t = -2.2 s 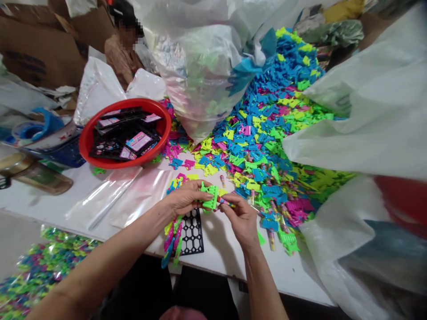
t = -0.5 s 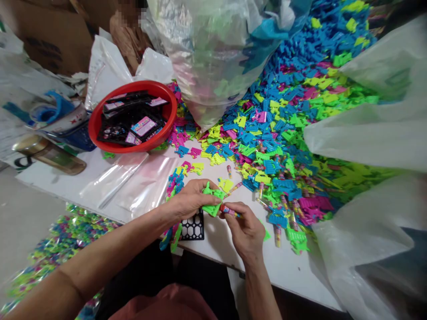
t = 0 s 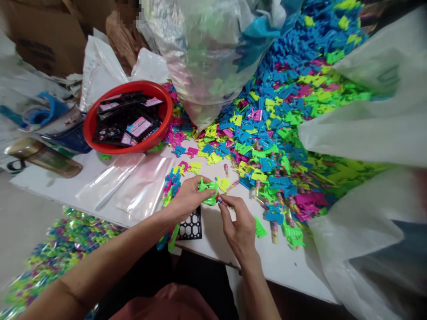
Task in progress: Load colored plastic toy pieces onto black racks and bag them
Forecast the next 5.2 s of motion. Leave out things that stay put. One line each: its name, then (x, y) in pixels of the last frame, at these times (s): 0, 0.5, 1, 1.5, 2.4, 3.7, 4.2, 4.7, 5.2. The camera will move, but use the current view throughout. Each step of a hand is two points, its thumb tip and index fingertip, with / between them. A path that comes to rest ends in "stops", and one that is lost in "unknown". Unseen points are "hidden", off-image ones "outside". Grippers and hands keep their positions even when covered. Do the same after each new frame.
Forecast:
green plastic toy piece: (208, 192) (203, 197) (210, 200) (208, 199) (208, 196) (212, 210) (212, 211) (211, 212) (231, 194)
patterned toy stick: (222, 202) (217, 213) (224, 217) (219, 218) (219, 211) (222, 229) (228, 225) (226, 222) (217, 199)
left hand: (216, 192)/(212, 185) (214, 196)/(205, 188) (221, 198)/(211, 193) (215, 202)/(211, 192) (217, 200)/(210, 192) (230, 210)/(220, 217) (229, 207)/(222, 212) (232, 211)/(221, 215) (186, 162)/(182, 148)
right hand: (224, 205)/(220, 199) (218, 216)/(211, 205) (226, 220)/(219, 210) (223, 222)/(215, 212) (222, 214)/(216, 209) (220, 228)/(221, 201) (221, 226)/(219, 199) (222, 222)/(217, 202) (210, 202)/(208, 198)

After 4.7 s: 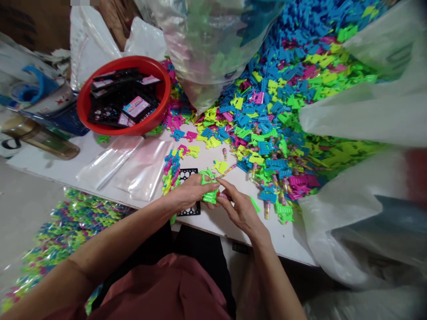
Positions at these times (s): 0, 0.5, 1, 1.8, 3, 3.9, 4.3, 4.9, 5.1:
green plastic toy piece: (209, 188) (229, 172) hidden hidden hidden hidden hidden hidden hidden
patterned toy stick: (223, 197) (215, 177) hidden hidden hidden hidden hidden hidden hidden
green plastic toy piece: hidden (205, 174) (205, 174) (205, 174) (220, 179) (216, 186) (216, 189) (209, 195) (207, 198)
patterned toy stick: hidden hidden (215, 177) (219, 177) (235, 188) (228, 191) (228, 195) (221, 198) (218, 202)
left hand: (229, 185)/(219, 191) (185, 139)/(182, 126) (191, 150)/(189, 149) (201, 154)/(200, 149) (228, 182)/(217, 173) (223, 186)/(219, 166) (224, 188)/(217, 179) (217, 193)/(208, 184) (213, 194)/(207, 187)
right hand: (219, 197)/(215, 180) (208, 180)/(207, 176) (186, 171)/(183, 169) (224, 181)/(220, 181) (230, 186)/(222, 181) (225, 192)/(220, 187) (225, 192)/(219, 194) (219, 198)/(215, 200) (217, 199)/(212, 202)

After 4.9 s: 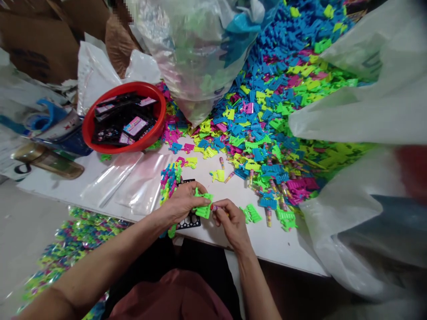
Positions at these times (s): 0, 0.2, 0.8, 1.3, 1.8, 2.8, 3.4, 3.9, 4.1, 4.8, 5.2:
green plastic toy piece: (204, 205) (203, 209) (198, 181) (187, 183) hidden hidden hidden hidden hidden hidden hidden
yellow plastic toy piece: (218, 176) (218, 176) (218, 176) (218, 176) (218, 176) (230, 167) (214, 198) (206, 195) (207, 200) (198, 181) (187, 189)
patterned toy stick: (229, 177) (229, 177) (229, 177) (229, 177) (229, 177) (247, 186) (224, 200) (216, 199) (218, 203) (204, 196) (197, 192)
left hand: (212, 203)/(204, 195) (209, 205)/(203, 198) (202, 176)/(203, 170) (184, 173)/(185, 169) (185, 176)/(186, 169) (231, 170)/(232, 170) (225, 201)/(216, 196) (212, 198)/(210, 193) (213, 199)/(212, 192) (201, 185)/(202, 176) (194, 183)/(190, 185)
right hand: (215, 207)/(212, 210) (214, 209)/(210, 213) (203, 189)/(204, 190) (183, 189)/(181, 187) (185, 190)/(183, 185) (249, 186)/(244, 183) (226, 200)/(221, 197) (220, 200)/(216, 197) (219, 199)/(215, 199) (201, 191)/(203, 191) (195, 195)/(194, 193)

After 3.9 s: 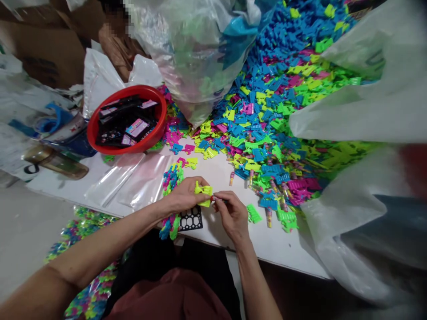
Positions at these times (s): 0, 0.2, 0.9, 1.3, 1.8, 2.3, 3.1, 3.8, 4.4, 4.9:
yellow plastic toy piece: (204, 195) (205, 199) (197, 181) (186, 189) (188, 193) (188, 190) hidden hidden hidden hidden
patterned toy stick: (214, 198) (216, 202) (201, 195) (194, 192) (196, 194) (193, 198) hidden hidden hidden hidden
left hand: (209, 198)/(208, 193) (210, 198)/(209, 191) (199, 184)/(200, 176) (191, 183)/(189, 185) (194, 181)/(191, 187) (193, 177)/(193, 173) (200, 187)/(192, 188) (201, 179)/(197, 175) (236, 155)/(237, 153) (187, 191)/(189, 187)
right hand: (217, 199)/(214, 197) (216, 198)/(213, 198) (199, 191)/(201, 191) (193, 194)/(192, 193) (196, 196)/(194, 191) (192, 198)/(190, 197) (188, 201)/(183, 199) (230, 179)/(228, 177) (253, 178)/(251, 174) (193, 205)/(196, 204)

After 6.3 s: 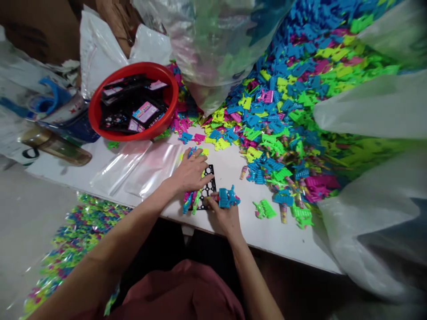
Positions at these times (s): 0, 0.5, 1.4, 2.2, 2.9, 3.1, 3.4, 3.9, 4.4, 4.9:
blue toy on a stick: (256, 175) (256, 175) (225, 190) hidden hidden hidden hidden hidden hidden hidden
green toy on a stick: (282, 175) (282, 175) (282, 175) (282, 175) (235, 168) (224, 169) (211, 172) hidden hidden hidden
left hand: (212, 174)/(208, 169) (211, 171)/(206, 167) (213, 173)/(207, 169) (215, 195)/(215, 190) (210, 159)/(206, 162) (210, 155)/(209, 158) (212, 156)/(210, 153) (206, 151)/(206, 145) (210, 155)/(210, 152) (210, 156)/(206, 162)
right hand: (207, 197)/(208, 196) (214, 195)/(209, 191) (225, 195)/(225, 194) (236, 198)/(235, 190) (227, 177)/(231, 176) unknown

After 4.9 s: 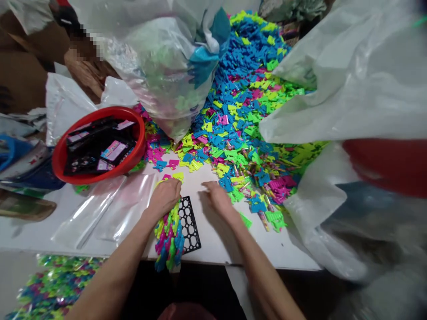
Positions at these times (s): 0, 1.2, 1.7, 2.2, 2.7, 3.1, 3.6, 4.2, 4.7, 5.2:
green toy on a stick: (236, 196) hidden (197, 207) (182, 197) hidden hidden hidden hidden hidden hidden
blue toy on a stick: hidden hidden hidden hidden (252, 177) (211, 194) (190, 223) hidden hidden hidden
blue toy on a stick: (258, 206) (258, 206) (258, 206) (258, 206) (258, 206) (258, 206) (258, 206) (247, 208) (193, 225) hidden
left hand: (180, 182)/(179, 189) (184, 187)/(186, 184) (186, 194)/(186, 187) (184, 197)/(186, 189) (185, 194)/(185, 189) (182, 202)/(186, 198) (187, 205)/(186, 197) (186, 205)/(185, 195) (182, 214)/(187, 207) (187, 216)/(187, 207)
right hand: (207, 191)/(201, 186) (214, 199)/(207, 195) (191, 212)/(192, 212) (187, 212)/(183, 208) (256, 184)/(255, 180) (203, 208)/(206, 206) (185, 223)/(184, 216) (256, 217)/(257, 218) (186, 230)/(186, 228) (235, 200)/(234, 195)

